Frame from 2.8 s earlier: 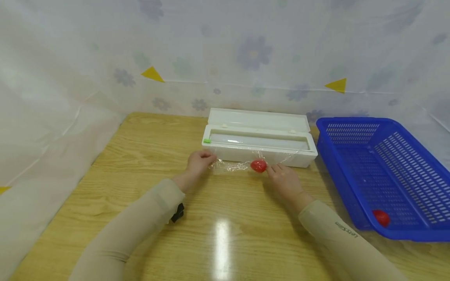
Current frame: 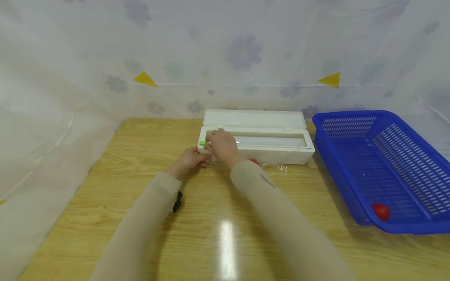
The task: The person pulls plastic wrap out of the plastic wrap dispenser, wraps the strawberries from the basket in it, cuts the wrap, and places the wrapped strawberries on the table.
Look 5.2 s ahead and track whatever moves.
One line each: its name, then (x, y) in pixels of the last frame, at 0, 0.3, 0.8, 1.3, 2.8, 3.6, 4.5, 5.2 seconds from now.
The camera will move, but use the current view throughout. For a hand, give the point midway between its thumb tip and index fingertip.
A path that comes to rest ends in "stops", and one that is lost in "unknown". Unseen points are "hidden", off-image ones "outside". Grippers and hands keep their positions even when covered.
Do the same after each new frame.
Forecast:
clear plastic wrap sheet: (260, 163) (260, 163) (267, 166) (266, 166) (233, 164) (237, 164) (243, 163) (246, 164)
green sliding cutter: (202, 143) (203, 143) (205, 143) (206, 143) (219, 144) (230, 144) (245, 144) (253, 145)
right hand: (207, 145) (207, 144) (209, 144) (211, 144) (223, 144) (234, 145) (248, 146) (257, 147)

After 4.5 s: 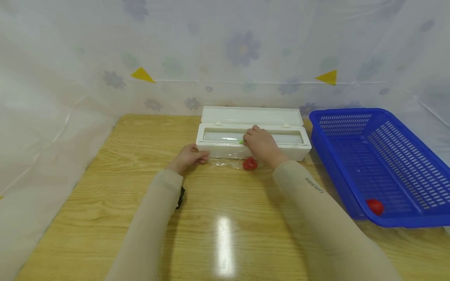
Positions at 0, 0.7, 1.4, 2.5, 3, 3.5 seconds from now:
green sliding cutter: (243, 141) (251, 142) (273, 141) (285, 143) hidden hidden
right hand: (246, 143) (255, 144) (276, 144) (294, 142) (293, 140) (304, 141)

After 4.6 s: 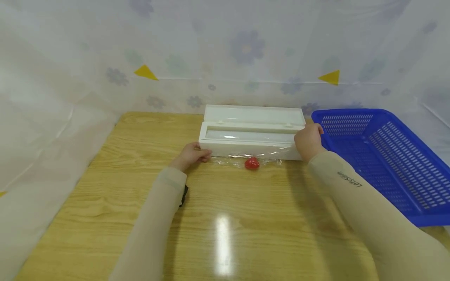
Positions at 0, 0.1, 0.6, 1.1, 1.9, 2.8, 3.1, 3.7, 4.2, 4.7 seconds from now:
red strawberry: (252, 163) (252, 163) (252, 163) (252, 163) (252, 163) (252, 159) (252, 157) (247, 150) (249, 147) (259, 149)
clear plastic wrap sheet: (246, 159) (246, 160) (246, 160) (242, 161) (246, 161) (251, 158) (251, 156) (249, 149) (254, 145) (260, 145)
left hand: (211, 151) (211, 152) (210, 152) (207, 154) (236, 160) (247, 160) (251, 153) (252, 142) (253, 140) (261, 147)
right hand: (309, 142) (310, 142) (289, 143) (281, 155) (261, 160) (256, 160) (256, 157) (255, 148) (263, 143) (268, 140)

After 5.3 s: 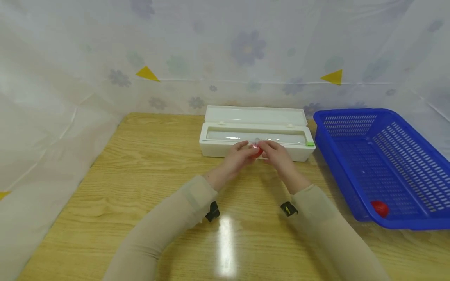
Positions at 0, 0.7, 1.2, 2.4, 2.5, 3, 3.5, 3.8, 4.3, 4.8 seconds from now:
red strawberry: (256, 151) (255, 150) (256, 151) (243, 150) (240, 147) (192, 136) (179, 143) (184, 142) (198, 148) (198, 148)
clear plastic wrap sheet: (257, 148) (254, 148) (256, 147) (244, 145) (239, 145) (192, 133) (179, 142) (184, 141) (196, 147) (196, 147)
left hand: (256, 145) (256, 145) (255, 143) (245, 141) (240, 138) (191, 130) (177, 139) (179, 136) (189, 132) (214, 137)
right hand: (262, 142) (260, 144) (257, 145) (247, 141) (248, 140) (260, 147) (269, 145) (273, 143) (300, 141) (303, 141)

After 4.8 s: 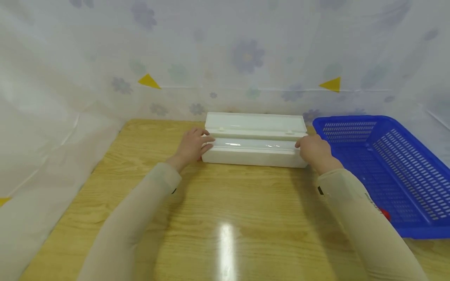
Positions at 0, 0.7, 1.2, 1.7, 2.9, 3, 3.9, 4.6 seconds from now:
clear plastic wrap sheet: (255, 144) (255, 145) (256, 144) (256, 142) (256, 139) (256, 138) (256, 134) (256, 132)
left hand: (214, 142) (215, 141) (215, 140) (214, 137) (213, 130) (212, 129) (212, 120) (210, 115)
right hand: (302, 147) (301, 147) (302, 143) (303, 137) (305, 132) (305, 131) (307, 122) (309, 118)

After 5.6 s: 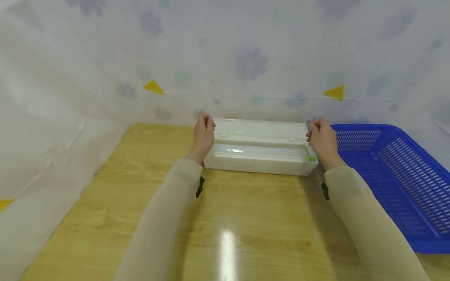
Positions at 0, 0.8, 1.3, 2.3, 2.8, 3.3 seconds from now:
right hand: (315, 124) (315, 127) (316, 126) (324, 125) (328, 126) (335, 126)

